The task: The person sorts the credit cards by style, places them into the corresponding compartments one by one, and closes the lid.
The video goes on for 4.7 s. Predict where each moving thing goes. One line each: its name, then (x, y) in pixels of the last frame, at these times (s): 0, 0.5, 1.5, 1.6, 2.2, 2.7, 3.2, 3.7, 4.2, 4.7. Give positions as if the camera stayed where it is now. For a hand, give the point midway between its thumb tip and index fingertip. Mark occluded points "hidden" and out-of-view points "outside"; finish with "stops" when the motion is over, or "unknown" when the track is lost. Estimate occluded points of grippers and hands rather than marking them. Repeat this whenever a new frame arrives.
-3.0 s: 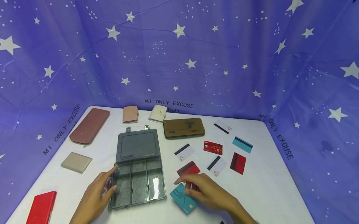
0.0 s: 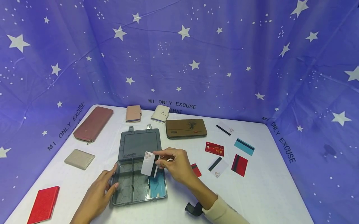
white card with black stripe: (150, 164) (140, 184) (141, 190) stops
red card with black stripe: (195, 170) (195, 170) (184, 174) (185, 173) (184, 179) (157, 183) (131, 178) (125, 183) (124, 191) (124, 192)
right hand: (162, 158) (149, 175) (183, 172) (188, 174) (185, 171) (164, 173) (140, 172) (135, 176) (134, 182) (148, 172)

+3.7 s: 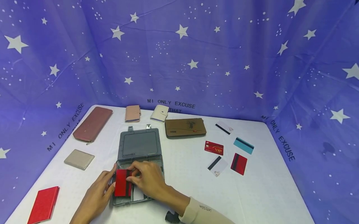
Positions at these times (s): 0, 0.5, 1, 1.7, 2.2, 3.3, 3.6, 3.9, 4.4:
red card with black stripe: (123, 183) (124, 190) (123, 192) (123, 192) (123, 192) (123, 192) (123, 192) hidden hidden
red VIP card: (214, 148) (214, 148) (214, 148) (210, 145) (206, 148) (137, 175) (126, 178) (123, 189) (124, 190)
right hand: (134, 176) (134, 182) (147, 172) (210, 144) (212, 146) (146, 169) (134, 172) (131, 180) (135, 176)

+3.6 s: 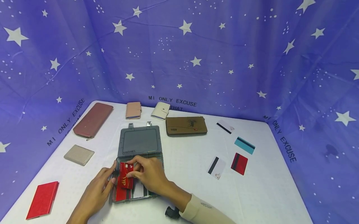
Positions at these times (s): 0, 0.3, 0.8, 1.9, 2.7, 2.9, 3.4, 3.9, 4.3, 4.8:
red VIP card: (126, 176) (123, 186) stops
white card with black stripe: (226, 127) (226, 127) (226, 127) (223, 126) (216, 136) (215, 141) (180, 161) (143, 171) (140, 185) (140, 187)
right hand: (134, 170) (131, 178) (135, 174) (225, 122) (226, 133) (224, 135) (189, 154) (154, 166) (150, 173) (157, 174)

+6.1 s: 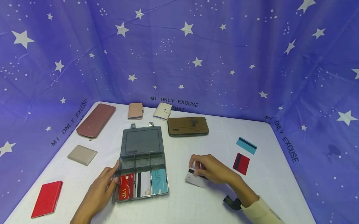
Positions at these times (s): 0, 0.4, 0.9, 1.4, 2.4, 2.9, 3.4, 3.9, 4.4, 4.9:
white card with black stripe: (196, 178) (159, 176) (140, 174) (141, 184) stops
red card with black stripe: (241, 164) (241, 164) (241, 164) (241, 164) (241, 164) (231, 166) (192, 173) (144, 178) (126, 177) (126, 186)
right hand: (200, 172) (167, 165) (148, 167) (152, 178) (236, 158) (243, 164) (201, 167) (155, 169) (135, 169) (135, 177)

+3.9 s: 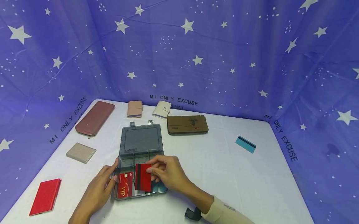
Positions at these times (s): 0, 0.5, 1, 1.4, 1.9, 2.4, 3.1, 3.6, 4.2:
red card with black stripe: (144, 177) (126, 176) (125, 185) stops
teal card with black stripe: (246, 144) (246, 144) (246, 144) (246, 144) (243, 144) (240, 145) (192, 166) (158, 171) (159, 180)
right hand: (154, 168) (134, 168) (134, 175) (174, 150) (233, 138) (247, 144) (200, 158) (167, 165) (167, 158)

